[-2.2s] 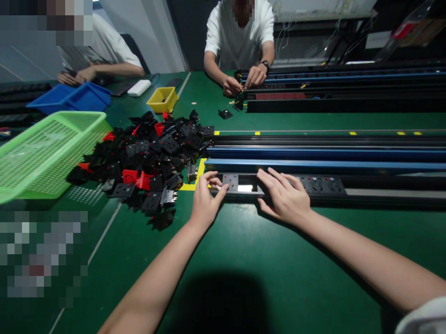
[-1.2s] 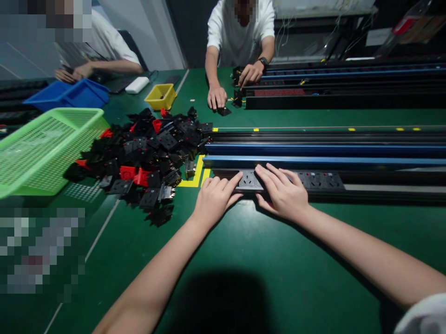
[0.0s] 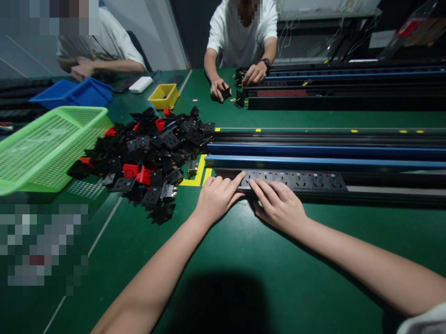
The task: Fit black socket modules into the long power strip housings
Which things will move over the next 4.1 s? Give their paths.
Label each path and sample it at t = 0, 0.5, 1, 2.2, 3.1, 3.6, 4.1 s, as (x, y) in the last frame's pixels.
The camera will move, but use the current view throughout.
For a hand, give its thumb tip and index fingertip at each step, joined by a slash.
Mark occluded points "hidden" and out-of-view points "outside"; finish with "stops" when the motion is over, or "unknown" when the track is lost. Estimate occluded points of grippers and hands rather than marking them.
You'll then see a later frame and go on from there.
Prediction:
black socket module: (247, 179) (259, 179) (267, 179) (268, 179) (268, 179) hidden hidden
row of black socket modules: (302, 181) (312, 181) (322, 181) stops
left hand: (242, 195)/(243, 173) (242, 195)/(242, 177) (213, 179)/(210, 167) (207, 176)/(203, 167) (207, 175)/(198, 165) (210, 173)/(205, 165) (196, 167)/(202, 170)
right hand: (258, 203)/(251, 183) (261, 203)/(264, 183) (260, 201)/(267, 181) (266, 196)/(259, 178) (260, 193)/(262, 180) (258, 194)/(260, 170) (259, 194)/(258, 171)

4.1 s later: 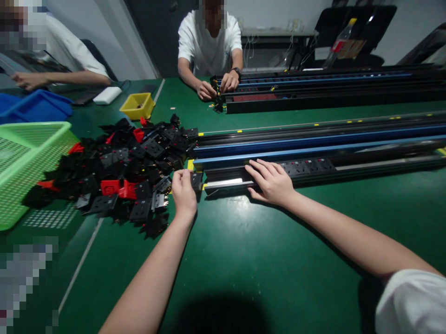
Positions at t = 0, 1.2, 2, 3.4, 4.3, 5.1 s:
black socket module: (197, 182) (205, 178) (212, 178) (242, 174) (243, 176) (241, 172)
left hand: (186, 171)/(192, 173) (195, 173)/(204, 166) (215, 177)/(206, 163) (227, 192)/(237, 183) (215, 183)/(222, 178) (215, 182)/(215, 173)
right hand: (250, 188)/(247, 167) (248, 188)/(246, 166) (248, 188)/(247, 167) (253, 189)/(236, 177) (246, 190)/(234, 171) (248, 192)/(230, 177)

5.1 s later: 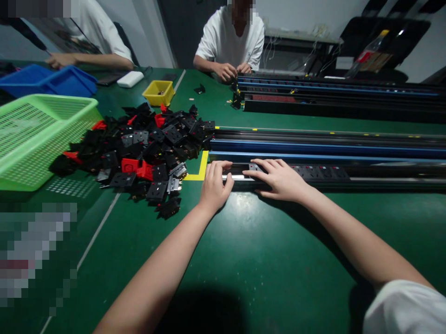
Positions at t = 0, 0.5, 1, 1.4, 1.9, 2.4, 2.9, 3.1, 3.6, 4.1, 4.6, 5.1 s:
black socket module: hidden hidden hidden hidden hidden hidden hidden hidden (198, 169) (203, 177) (210, 179) (208, 172)
row of black socket modules: (308, 173) (310, 172) (315, 174) stops
left hand: (230, 174)/(231, 166) (230, 175)/(232, 167) (225, 172)/(227, 164) (206, 163)/(208, 159) (202, 164)/(204, 159) (202, 165)/(204, 160) (207, 165)/(210, 161) (209, 166)/(211, 161) (202, 162)/(201, 159) (191, 157)/(190, 157) (197, 159)/(196, 159) (208, 165)/(210, 169)
right hand: (259, 190)/(245, 172) (256, 187)/(250, 174) (256, 187)/(257, 177) stops

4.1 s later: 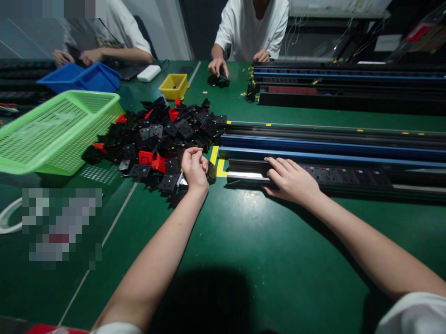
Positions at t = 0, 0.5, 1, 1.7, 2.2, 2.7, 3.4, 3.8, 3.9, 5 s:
black socket module: (211, 173) (218, 175) (217, 168) (217, 164) (212, 162) (210, 159) (220, 161) (224, 162) (224, 161) (226, 167)
left hand: (200, 152)/(200, 152) (207, 154)/(206, 154) (217, 161)/(219, 165) (206, 151)/(208, 157) (217, 154)/(205, 151) (211, 154)/(204, 151) (215, 153)/(216, 150) (219, 154)/(221, 151) (220, 154)/(221, 151) (217, 158)/(225, 157)
right hand: (266, 186)/(270, 176) (266, 185)/(271, 175) (265, 185)/(270, 176) (266, 185)/(271, 176) (266, 185)/(270, 176) (266, 185)/(267, 174) (266, 180)/(265, 152) (266, 180)/(265, 153) (266, 179)/(265, 153) (266, 185)/(265, 159)

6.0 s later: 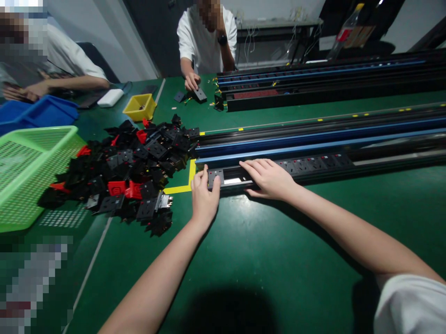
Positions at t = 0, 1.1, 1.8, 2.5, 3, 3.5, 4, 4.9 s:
black socket module: (216, 178) (244, 176) (244, 177) (245, 170) (247, 170) hidden hidden hidden
black socket module: (164, 201) (164, 201) (164, 201) (164, 201) (164, 201) (167, 198) (183, 183) (191, 188)
row of black socket modules: (307, 165) (307, 165) (307, 165) (308, 164) (311, 164) (320, 164) stops
left hand: (216, 177)/(209, 165) (232, 190)/(234, 183) (231, 189)/(232, 183) (169, 172)/(168, 169) (159, 206)/(151, 199) (165, 216)/(158, 209) (185, 195)/(180, 192) (199, 195)/(187, 195)
right hand: (247, 188)/(240, 163) (252, 190)/(243, 154) (252, 188)/(238, 162) (252, 187)/(234, 178) (251, 188)/(237, 178) (252, 190)/(246, 179) stops

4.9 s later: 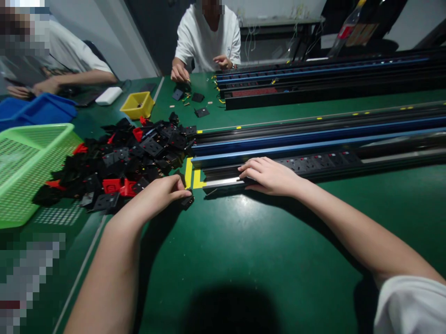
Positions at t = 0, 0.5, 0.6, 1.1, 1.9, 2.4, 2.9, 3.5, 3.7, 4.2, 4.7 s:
black socket module: (186, 186) (200, 192) (200, 193) (190, 190) (192, 176) (197, 177) (198, 180) (200, 179) (204, 179) (203, 179) (221, 177)
left hand: (194, 193)/(182, 194) (199, 187)/(201, 187) (199, 187)/(202, 189) (198, 184)/(189, 192) (193, 180)/(184, 169) (197, 173)/(190, 170) (192, 172)/(195, 171) (193, 173)/(194, 171) (198, 174)/(198, 171) (204, 176)/(198, 169) (212, 180)/(209, 177)

